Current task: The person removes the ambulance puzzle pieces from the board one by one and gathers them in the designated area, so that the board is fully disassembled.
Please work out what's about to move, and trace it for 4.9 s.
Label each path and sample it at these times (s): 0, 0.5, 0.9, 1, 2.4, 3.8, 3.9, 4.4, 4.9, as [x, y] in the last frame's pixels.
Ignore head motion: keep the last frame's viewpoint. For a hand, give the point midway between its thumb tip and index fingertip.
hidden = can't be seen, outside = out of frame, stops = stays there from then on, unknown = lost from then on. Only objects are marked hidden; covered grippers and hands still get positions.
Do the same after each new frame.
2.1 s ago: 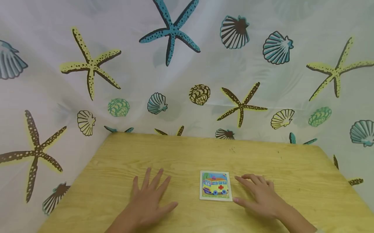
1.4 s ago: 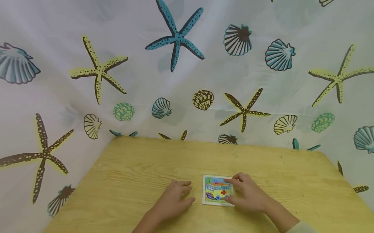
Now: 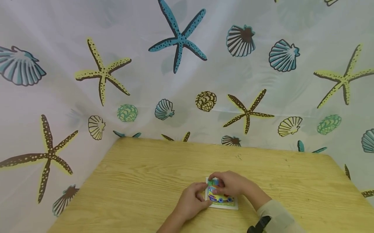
green corner puzzle piece: [213, 183] [212, 182] [213, 182] [213, 181] [238, 180] [242, 182] stops
right hand: [198, 178] [198, 178] [199, 175] [200, 174] [225, 170] [226, 169] [224, 169] [209, 171] [203, 174]

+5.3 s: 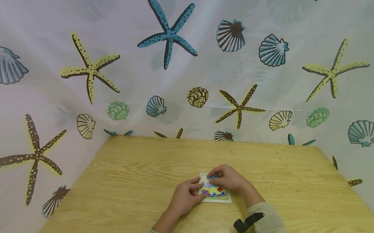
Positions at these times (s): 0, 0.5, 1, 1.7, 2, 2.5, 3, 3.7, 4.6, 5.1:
blue and orange edge puzzle piece: [213, 178] [212, 177] [214, 175] [223, 176] [228, 176] [237, 177] [245, 177] [247, 177] hidden hidden
right hand: [197, 173] [199, 167] [201, 166] [212, 168] [216, 168] [224, 167] [231, 168] [233, 169] [223, 161] [207, 171]

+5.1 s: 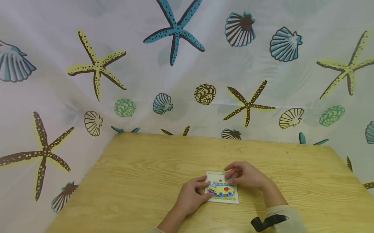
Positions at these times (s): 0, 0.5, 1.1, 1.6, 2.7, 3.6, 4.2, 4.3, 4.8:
blue and orange corner puzzle piece: [230, 179] [229, 178] [231, 177] [241, 173] [263, 175] [273, 177] stops
right hand: [213, 169] [211, 171] [214, 169] [224, 164] [245, 167] [255, 169] [252, 167] [250, 164] [232, 161]

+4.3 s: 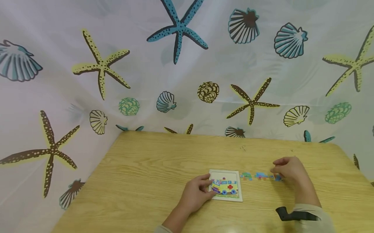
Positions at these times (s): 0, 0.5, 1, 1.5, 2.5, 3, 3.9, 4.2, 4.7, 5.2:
ambulance windshield puzzle piece: [217, 183] [217, 183] [217, 183] [217, 183] [217, 183] [216, 182] [220, 180] [229, 177] [244, 177] [249, 184]
right hand: [254, 162] [236, 159] [227, 161] [216, 165] [207, 171] [205, 174] [210, 171] [218, 169] [231, 169] [234, 173]

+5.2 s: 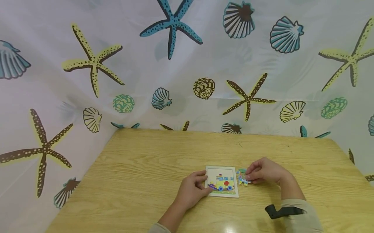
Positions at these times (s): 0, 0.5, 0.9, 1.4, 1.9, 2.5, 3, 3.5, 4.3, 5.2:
yellow ambulance body puzzle piece: [220, 181] [220, 181] [220, 181] [220, 181] [220, 181] [220, 180] [222, 180] [224, 179] [238, 173] [257, 182]
right hand: [230, 170] [229, 171] [225, 166] [213, 165] [208, 165] [208, 167] [208, 170] [211, 170] [225, 165] [242, 172]

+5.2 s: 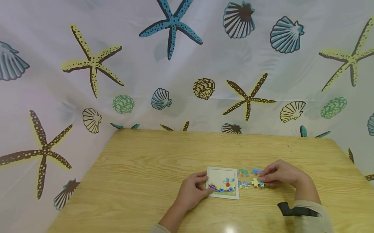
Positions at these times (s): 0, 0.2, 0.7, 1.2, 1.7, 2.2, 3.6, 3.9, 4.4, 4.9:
red cross puzzle piece: [229, 183] [229, 183] [229, 183] [229, 183] [229, 183] [229, 182] [228, 182] [228, 182] [229, 179] [244, 175]
right hand: [242, 172] [243, 171] [243, 169] [228, 167] [220, 168] [218, 170] [216, 171] [216, 171] [218, 170] [230, 166]

